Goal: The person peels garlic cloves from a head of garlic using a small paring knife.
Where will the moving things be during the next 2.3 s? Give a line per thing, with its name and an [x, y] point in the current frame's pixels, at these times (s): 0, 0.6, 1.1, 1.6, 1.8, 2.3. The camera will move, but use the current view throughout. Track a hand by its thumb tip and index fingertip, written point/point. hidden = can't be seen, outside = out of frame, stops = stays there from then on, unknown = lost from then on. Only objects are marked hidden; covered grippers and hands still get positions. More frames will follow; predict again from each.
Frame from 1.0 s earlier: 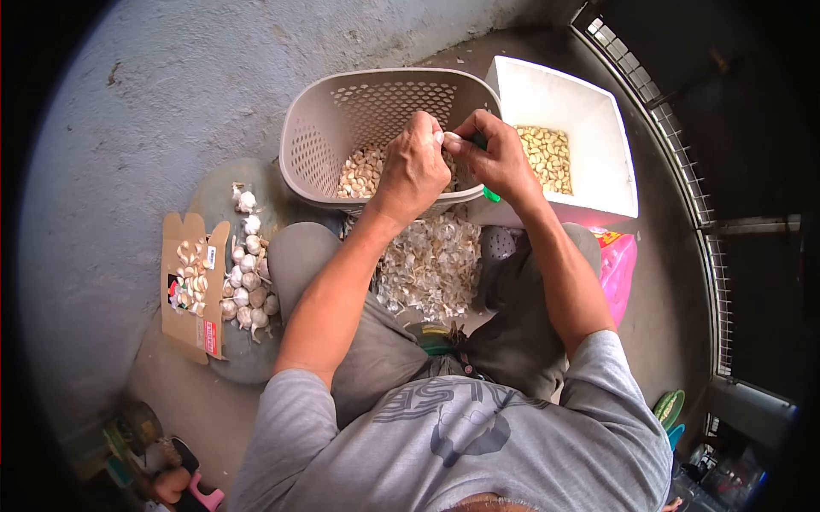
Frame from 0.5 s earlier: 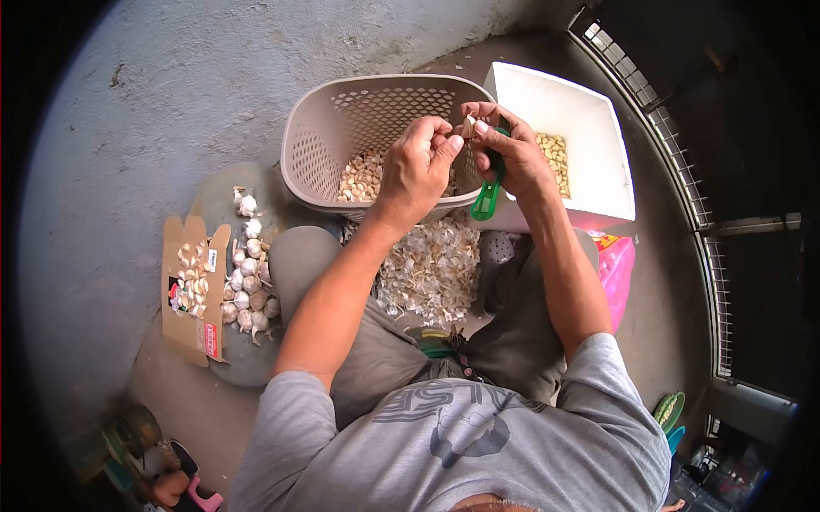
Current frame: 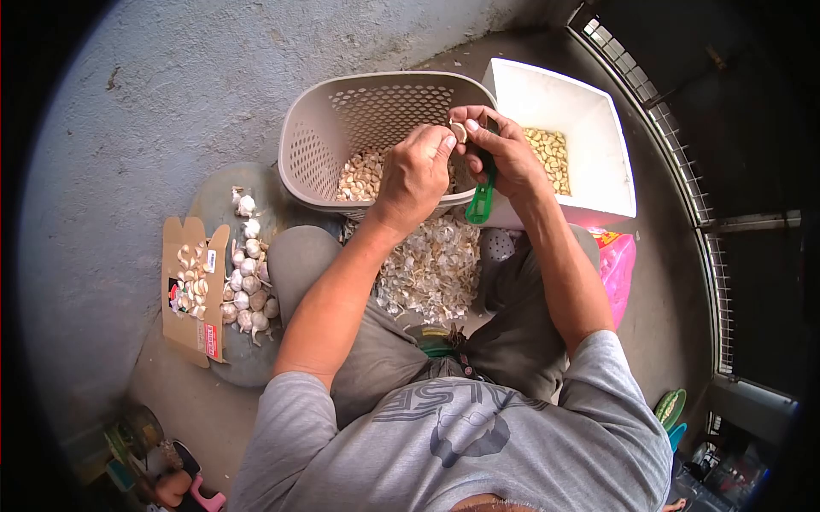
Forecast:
green utility knife: [486, 182] [480, 185] [485, 187] [493, 188] [510, 174] [491, 187]
garlic clove: [459, 132] [457, 138] [457, 142] [462, 146] [497, 127] [462, 139]
left hand: [454, 139]/[451, 139] [451, 143]/[449, 141] [451, 142]/[452, 141] [440, 142]/[434, 142] [465, 193]/[454, 195] [459, 146]/[453, 132]
right hand: [467, 121]/[454, 120] [462, 119]/[461, 137] [464, 124]/[467, 139] [469, 130]/[470, 140] [509, 114]/[489, 116] [468, 123]/[464, 137]

